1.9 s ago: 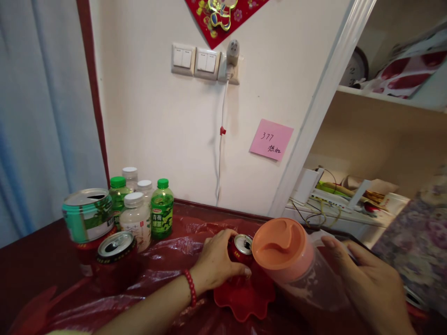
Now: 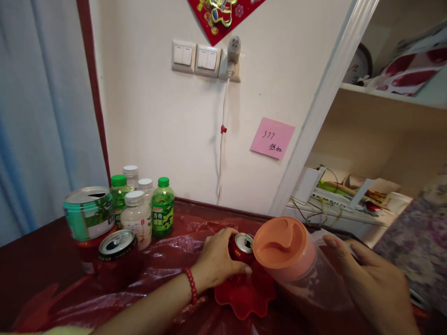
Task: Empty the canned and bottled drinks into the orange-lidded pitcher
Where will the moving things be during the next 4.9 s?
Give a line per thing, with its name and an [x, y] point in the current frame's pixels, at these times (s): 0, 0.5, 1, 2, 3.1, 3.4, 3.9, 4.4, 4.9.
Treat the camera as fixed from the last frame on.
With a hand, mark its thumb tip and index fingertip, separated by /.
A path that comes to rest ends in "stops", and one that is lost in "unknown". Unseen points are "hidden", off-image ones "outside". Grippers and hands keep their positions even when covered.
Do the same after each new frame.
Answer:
right hand: [327, 236]/[332, 261] [326, 236]/[333, 260] [326, 235]/[334, 265] [326, 235]/[331, 258] [326, 234]/[325, 250] stops

